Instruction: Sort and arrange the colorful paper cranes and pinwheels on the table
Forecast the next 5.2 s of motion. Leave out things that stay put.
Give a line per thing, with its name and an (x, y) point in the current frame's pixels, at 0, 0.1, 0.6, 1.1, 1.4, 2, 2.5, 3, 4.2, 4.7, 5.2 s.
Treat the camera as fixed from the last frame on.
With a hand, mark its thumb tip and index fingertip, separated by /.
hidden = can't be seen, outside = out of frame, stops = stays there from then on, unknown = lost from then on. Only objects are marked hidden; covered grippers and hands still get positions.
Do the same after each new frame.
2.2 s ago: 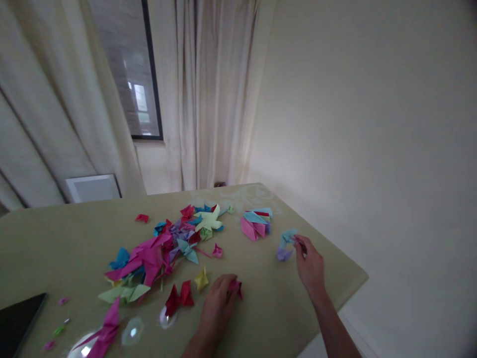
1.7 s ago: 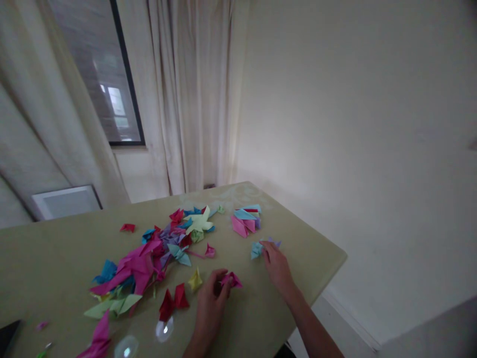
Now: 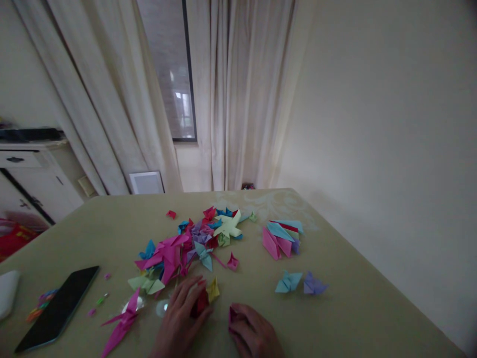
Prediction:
magenta paper flower: (234, 316) (234, 319) (245, 337) outside stops
red paper flower: hidden hidden (220, 317) (222, 327) (224, 333) stops
red paper flower: (201, 301) (203, 301) (230, 313) (240, 314) (242, 332) stops
yellow paper flower: (213, 289) (214, 288) (234, 294) (255, 338) stops
pink paper flower: (233, 262) (233, 262) (233, 262) (234, 259) (240, 292) (240, 301) (242, 315) stops
light blue paper crane: (204, 255) (204, 255) (204, 255) (204, 255) (208, 257) (237, 280) (350, 279) (342, 290) stops
small magenta origami: hidden hidden hidden hidden hidden hidden hidden (201, 269) (279, 268) (285, 267) (285, 267)
magenta paper pinwheel: (170, 253) (170, 253) (170, 253) (170, 253) (170, 253) (170, 253) (170, 253) (170, 253) (171, 248) (186, 250) (213, 265)
left hand: (207, 303)/(207, 283) (211, 305)/(212, 283) (231, 327)/(229, 277) (239, 317)/(241, 286) (198, 259)/(205, 253) (231, 292)/(236, 285) (182, 269)/(183, 264) (197, 272)/(199, 273) (168, 254)/(167, 257) (178, 257)/(181, 253) (213, 273)/(213, 268)
right hand: (233, 331)/(228, 326) (232, 332)/(227, 326) (244, 321)/(233, 313) (235, 263)/(229, 255) (244, 293)/(235, 278) (236, 280)/(234, 275) (348, 273)/(349, 273) (349, 283)/(351, 281) (284, 262)/(279, 262) (247, 275)/(248, 259) unknown

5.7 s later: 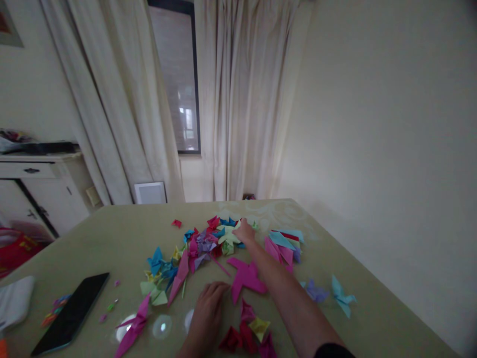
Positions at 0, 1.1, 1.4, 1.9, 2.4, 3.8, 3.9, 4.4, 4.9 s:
pale green paper pinwheel: (230, 235) (248, 265) (246, 268) (251, 272) stops
purple paper flower: hidden hidden (217, 278) (233, 326) (224, 332) stops
purple paper crane: (206, 243) (206, 243) (206, 243) (206, 243) (205, 237) (320, 285) (324, 286) (315, 285) (315, 285)
purple paper crane: hidden hidden hidden hidden hidden (210, 237) (207, 237) (258, 263) (323, 285)
left hand: (222, 296)/(231, 288) (197, 265)/(201, 262) (213, 275)/(214, 276) (226, 325)/(235, 322) (202, 243)/(205, 244) (213, 238)/(213, 236) (206, 235)/(207, 235) (248, 265)/(248, 267) (223, 244)/(224, 245)
right hand: (232, 232)/(241, 223) (257, 259)/(258, 247) (250, 268)/(248, 258) (242, 334)/(239, 309) (251, 339)/(242, 317) (317, 292)/(323, 283) (320, 292)/(331, 282) (286, 307)/(301, 289) (316, 287)/(326, 281)

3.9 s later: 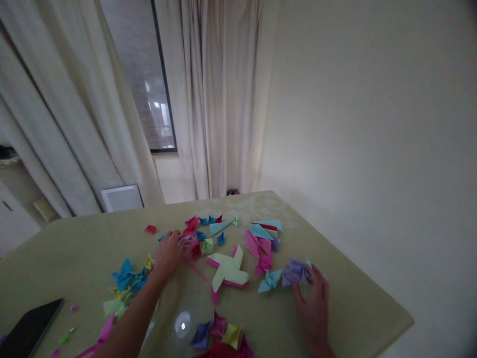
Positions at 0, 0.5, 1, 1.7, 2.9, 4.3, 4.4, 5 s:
purple paper crane: (183, 239) (234, 259) (296, 269) (305, 269) (307, 288) stops
pink paper crane: (192, 243) (193, 241) (194, 238) (208, 255) (301, 267) (294, 278) stops
pale green paper flower: (206, 247) (206, 247) (206, 247) (206, 247) (209, 246) (198, 302) (202, 310) (200, 312)
left hand: (183, 238)/(183, 237) (223, 262)/(224, 265) (201, 245)/(203, 245) (205, 262)/(205, 260) (211, 253)/(215, 243) (192, 297)/(200, 295) (195, 288)/(202, 290) (197, 259)/(202, 249)
right hand: (294, 276)/(304, 264) (263, 297)/(276, 277) (290, 272)/(300, 264) (307, 270)/(320, 265) (293, 282)/(299, 267) (293, 289)/(296, 274) (288, 295)/(290, 281) outside/(220, 323)

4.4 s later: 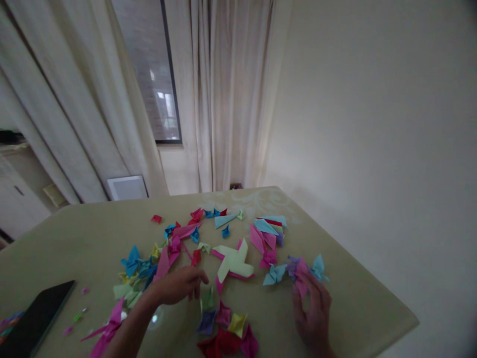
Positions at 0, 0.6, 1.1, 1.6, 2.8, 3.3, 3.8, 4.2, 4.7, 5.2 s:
pale green paper flower: (208, 299) (206, 301) (214, 310) (210, 313) (216, 312) (212, 317) stops
blue paper flower: (226, 232) (226, 232) (226, 232) (225, 233) (235, 301) stops
blue paper flower: (195, 236) (195, 236) (195, 236) (194, 232) (211, 304) (206, 305) stops
pale green paper flower: (241, 215) (241, 215) (241, 215) (241, 215) (240, 212) (242, 230) (250, 302) stops
pink paper airplane: (162, 265) (162, 265) (162, 265) (162, 265) (162, 265) (161, 263) (163, 258) (220, 276) (235, 269) (269, 230)
left hand: (201, 278)/(207, 280) (202, 250)/(207, 241) (213, 314)/(218, 296) (194, 248)/(201, 242) (208, 306)/(216, 290) (165, 284)/(169, 274) (159, 278)/(159, 268) (206, 297)/(211, 284) (194, 286)/(199, 278) (177, 250)/(177, 244)
right hand: (294, 291)/(296, 277) outside/(225, 312) outside/(221, 306) (225, 237)/(222, 232) (233, 213)/(236, 209) (243, 239)/(240, 235) (246, 286)/(244, 279) (226, 286)/(227, 255) (250, 256)/(246, 256) (267, 227)/(265, 224)

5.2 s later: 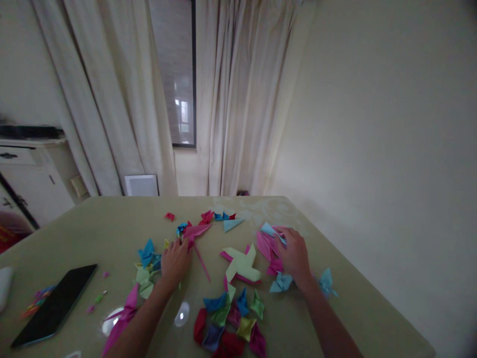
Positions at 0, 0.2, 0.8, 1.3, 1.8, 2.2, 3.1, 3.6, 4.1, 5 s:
magenta paper crane: (188, 243) (189, 241) (245, 293) (273, 299) (298, 295) stops
blue paper crane: (162, 263) (162, 263) (162, 263) (162, 263) (174, 261) (212, 277) (295, 269) (289, 264) stops
yellow paper flower: hidden hidden hidden hidden hidden hidden hidden (161, 272) (210, 288) (218, 307)
pale green paper crane: (145, 281) (145, 281) (145, 281) (145, 281) (145, 281) (145, 281) hidden hidden hidden (158, 315)
left hand: (188, 247)/(188, 242) (189, 245)/(191, 247) (241, 293)/(241, 299) (207, 266)/(210, 263) (177, 261)/(179, 260) (212, 285)/(211, 279) (160, 274)/(155, 263) (161, 272)/(162, 271) (195, 288)/(194, 286) (164, 316)/(162, 302)
right hand: (276, 233)/(274, 231) (269, 265)/(265, 263) (237, 304)/(236, 287) (278, 307)/(276, 302) (301, 303)/(301, 299) (277, 305)/(274, 302) (298, 269)/(302, 265) (283, 278)/(285, 271) (224, 292)/(220, 279) (232, 313)/(226, 306)

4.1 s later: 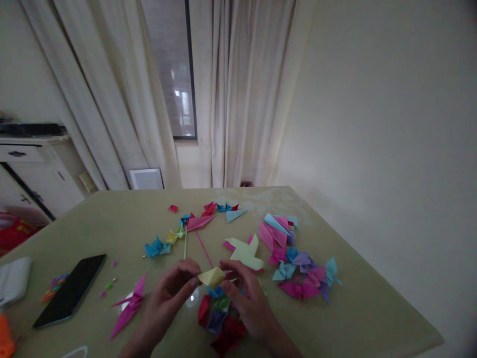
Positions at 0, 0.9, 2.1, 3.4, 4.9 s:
yellow paper flower: (212, 277) (221, 295) stops
pale green paper crane: hidden (164, 301) (295, 270) (292, 267) (292, 267)
large magenta paper crane: (130, 305) (130, 305) (137, 299) (307, 256) (313, 268)
blue paper crane: (154, 248) (154, 248) (154, 248) (155, 246) (275, 280)
left hand: (195, 277)/(195, 276) (170, 302)/(167, 289) (143, 302)/(139, 285) (172, 260)/(171, 247) (171, 252)/(170, 242)
right hand: (224, 282)/(221, 269) (234, 300)/(228, 294) (300, 279)/(304, 273) (309, 266)/(311, 260) (289, 288)/(289, 280)

